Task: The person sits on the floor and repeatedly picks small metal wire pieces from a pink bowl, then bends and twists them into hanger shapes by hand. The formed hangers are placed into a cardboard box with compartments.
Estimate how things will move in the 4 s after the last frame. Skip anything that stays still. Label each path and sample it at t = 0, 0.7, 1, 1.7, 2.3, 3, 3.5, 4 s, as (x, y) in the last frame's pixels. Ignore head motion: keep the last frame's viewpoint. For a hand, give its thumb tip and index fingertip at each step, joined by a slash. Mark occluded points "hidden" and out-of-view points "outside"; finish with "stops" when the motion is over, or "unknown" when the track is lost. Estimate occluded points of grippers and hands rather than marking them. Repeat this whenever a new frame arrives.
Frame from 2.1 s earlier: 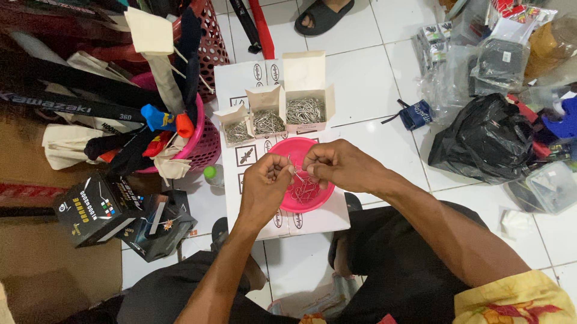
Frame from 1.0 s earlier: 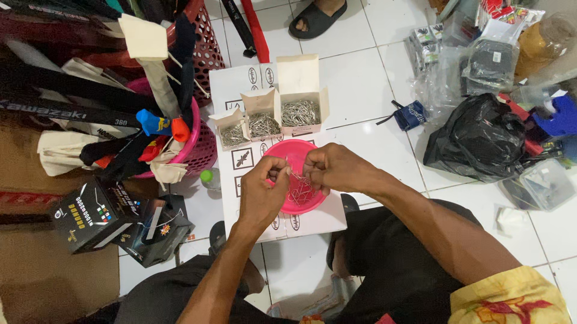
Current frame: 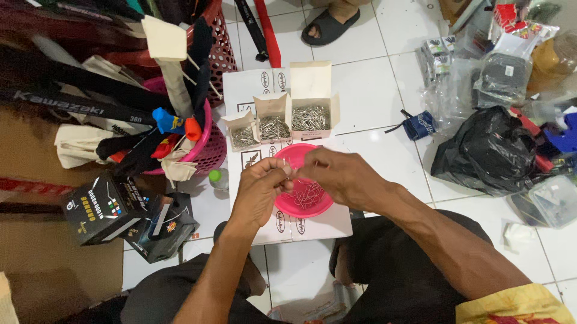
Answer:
large silver metal hook: (286, 166) (299, 170) (296, 169) (293, 160) (296, 160) (112, 132) (73, 141) (115, 136)
small silver metal hook: (294, 176) (308, 175) (304, 176) (307, 171) (303, 169) (279, 153) hidden hidden
left hand: (290, 169)/(289, 167) (304, 173)/(300, 171) (300, 173)/(297, 170) (292, 162)/(292, 158) (300, 167)/(298, 162) (115, 137)/(121, 134) (77, 145)/(85, 140) (118, 137)/(123, 135)
right hand: (315, 176)/(299, 178) (312, 176)/(308, 164) (307, 178)/(304, 168) (311, 172)/(311, 171) (308, 173)/(307, 174) (285, 156)/(282, 153) (251, 135)/(256, 137) (300, 171)/(301, 174)

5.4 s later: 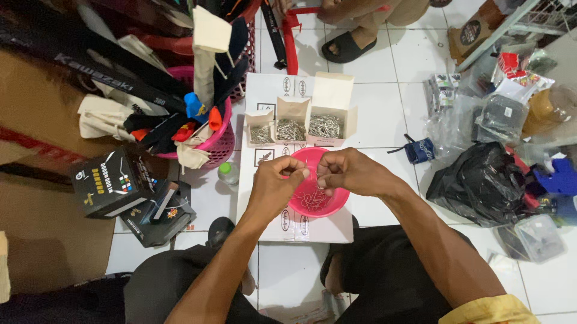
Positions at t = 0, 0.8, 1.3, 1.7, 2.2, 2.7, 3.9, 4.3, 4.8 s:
large silver metal hook: (306, 168) (308, 161) (303, 159) (300, 157) (296, 155) (305, 161) (305, 152) (310, 156) (313, 158)
small silver metal hook: (320, 180) (321, 177) (328, 171) (326, 171) (315, 178) (319, 165) stops
left hand: (305, 171)/(308, 168) (309, 162)/(308, 161) (319, 171)/(322, 172) (321, 173)/(323, 175) (293, 154)/(287, 153) (305, 162)/(302, 162) (307, 154)/(302, 153) (311, 159)/(310, 157) (316, 164)/(313, 162)
right hand: (321, 185)/(317, 180) (322, 181)/(318, 171) (323, 180)/(322, 168) (319, 183)/(318, 170) (322, 187)/(316, 186) (321, 159)/(317, 161) (318, 172)/(319, 173) (321, 164)/(321, 164) (318, 173)/(318, 175)

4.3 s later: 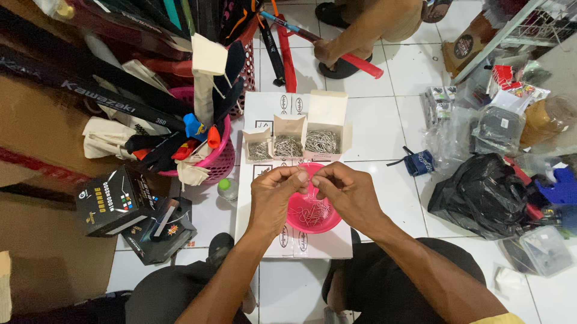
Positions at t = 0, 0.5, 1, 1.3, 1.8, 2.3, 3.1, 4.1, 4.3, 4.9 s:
large silver metal hook: (304, 172) (306, 174) (194, 125) (164, 129) (148, 129) (207, 140) (253, 155) (310, 188) (310, 186) (305, 177)
small silver metal hook: (314, 181) (311, 183) (293, 177) hidden hidden hidden hidden hidden hidden hidden
small silver metal hook: hidden hidden hidden hidden hidden hidden hidden (326, 193) (327, 194) (313, 179)
left hand: (305, 175)/(304, 173) (309, 180)/(307, 178) (202, 131)/(202, 134) (171, 134)/(173, 135) (157, 136)/(159, 136) (212, 143)/(212, 148) (254, 159)/(255, 161) (312, 195)/(312, 194) (311, 191)/(311, 189) (306, 180)/(309, 183)
right hand: (315, 180)/(315, 180) (311, 189)/(310, 190) (294, 180)/(293, 177) (267, 155)/(272, 156) (262, 146)/(266, 145) (315, 195)/(318, 192) (309, 200)/(309, 199) (334, 198)/(331, 200) (339, 202)/(335, 206) (317, 181)/(315, 175)

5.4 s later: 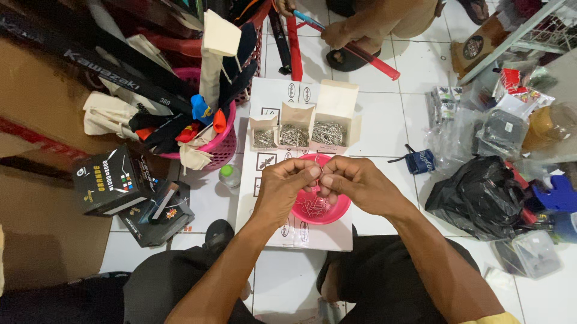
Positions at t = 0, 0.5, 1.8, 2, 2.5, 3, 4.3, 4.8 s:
large silver metal hook: (316, 165) (318, 166) (310, 160) (309, 158) (226, 115) (162, 107) (175, 112) (251, 124)
small silver metal hook: (322, 178) (324, 176) (318, 167) (318, 167) (316, 166) hidden hidden hidden
left hand: (319, 170)/(317, 168) (320, 171)/(320, 166) (316, 167)/(313, 163) (315, 166)/(312, 162) (233, 119)/(231, 118) (165, 110)/(170, 110) (179, 114)/(181, 113) (253, 129)/(251, 129)
right hand: (322, 178)/(320, 182) (324, 181)/(323, 184) (320, 171)/(321, 168) (319, 172)/(319, 169) (316, 166)/(317, 165) (271, 142)/(273, 143) (304, 176)/(305, 178) (310, 185)/(310, 185)

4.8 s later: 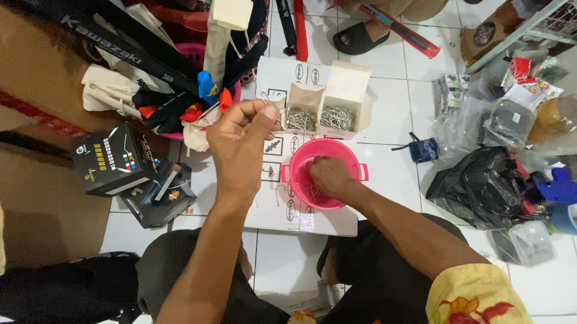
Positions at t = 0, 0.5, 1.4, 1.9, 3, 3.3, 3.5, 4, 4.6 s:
large silver metal hook: (270, 104) (295, 124) (322, 144) (325, 143) (325, 138) (218, 84) (189, 81) (151, 73) (168, 76)
small silver metal hook: hidden (309, 162) (337, 156) (336, 152) (334, 150) (330, 152) (307, 146) hidden hidden
left hand: (272, 109)/(269, 110) (298, 129)/(296, 128) (327, 150)/(325, 147) (328, 148)/(325, 143) (327, 143)/(325, 140) (228, 92)/(226, 88) (198, 88)/(197, 86) (161, 79)/(161, 76) (177, 84)/(178, 83)
right hand: (317, 171)/(316, 171) (315, 163)/(310, 160) (343, 155)/(340, 151) (340, 153)/(337, 153) (338, 153)/(337, 153) (333, 155)/(333, 155) (308, 150)/(307, 147) (281, 125)/(283, 126) (305, 150)/(317, 160)

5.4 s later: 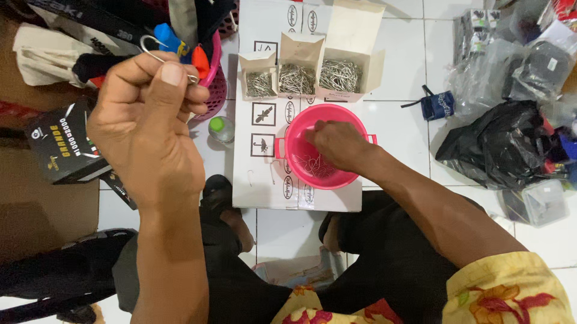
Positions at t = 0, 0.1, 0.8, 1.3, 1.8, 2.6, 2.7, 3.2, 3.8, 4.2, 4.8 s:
large silver metal hook: (162, 59) (194, 62) (301, 108) (297, 103) (293, 106) (318, 131) (319, 128) (314, 115) (309, 110) (314, 114) (169, 43)
small silver metal hook: hidden hidden hidden hidden (312, 142) (334, 131) (333, 126) (326, 130) (318, 131) (324, 122) (301, 121)
left hand: (171, 67)/(172, 64) (201, 70)/(198, 70) (304, 111)/(302, 107) (300, 109)/(298, 105) (295, 111)/(296, 109) (315, 137)/(323, 135) (322, 131)/(325, 132) (319, 121)/(317, 120) (312, 117)/(309, 112) (318, 118)/(317, 114) (183, 56)/(187, 54)
right hand: (324, 146)/(311, 138) (312, 161)/(306, 149) (308, 155)/(305, 151) (314, 146)/(307, 143) (322, 142)/(318, 141) (341, 121)/(334, 126) (346, 113)/(332, 120) (332, 131)/(331, 130) (323, 135)/(321, 134) (331, 123)/(328, 127) (303, 121)/(303, 121)

